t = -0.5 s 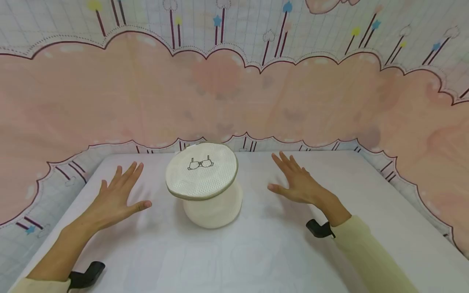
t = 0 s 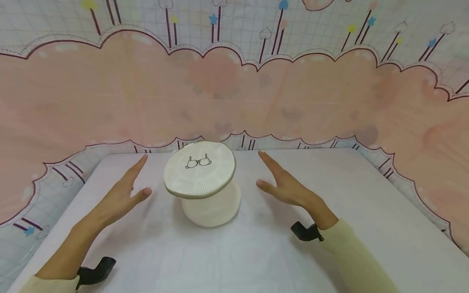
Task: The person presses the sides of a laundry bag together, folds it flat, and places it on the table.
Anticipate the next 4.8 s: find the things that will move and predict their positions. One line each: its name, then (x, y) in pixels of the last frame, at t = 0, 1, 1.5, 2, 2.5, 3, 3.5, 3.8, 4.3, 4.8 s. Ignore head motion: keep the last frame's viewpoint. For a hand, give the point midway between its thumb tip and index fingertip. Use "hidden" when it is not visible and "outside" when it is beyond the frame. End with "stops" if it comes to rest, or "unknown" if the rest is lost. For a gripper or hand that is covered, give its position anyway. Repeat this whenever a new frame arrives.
white round mesh laundry bag: (202, 181) (202, 181) (203, 182) (205, 181) (207, 183) (209, 187) (209, 186) (210, 185) (210, 186) (211, 189)
left hand: (148, 172) (168, 165) (174, 172) (178, 172) (182, 175) (186, 182) (188, 183) (191, 183) (190, 184) (192, 187)
right hand: (253, 167) (231, 165) (223, 167) (226, 164) (226, 166) (224, 175) (220, 179) (221, 178) (221, 181) (222, 184)

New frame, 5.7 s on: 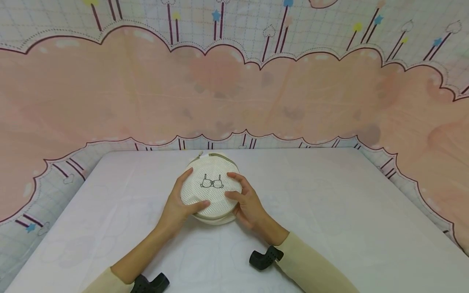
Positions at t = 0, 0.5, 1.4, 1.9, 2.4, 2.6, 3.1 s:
left hand: (197, 185) (198, 187) (197, 179) (204, 183) (204, 186) (206, 188) unknown
right hand: (221, 183) (222, 185) (217, 171) (216, 175) (215, 178) (216, 180) (217, 182)

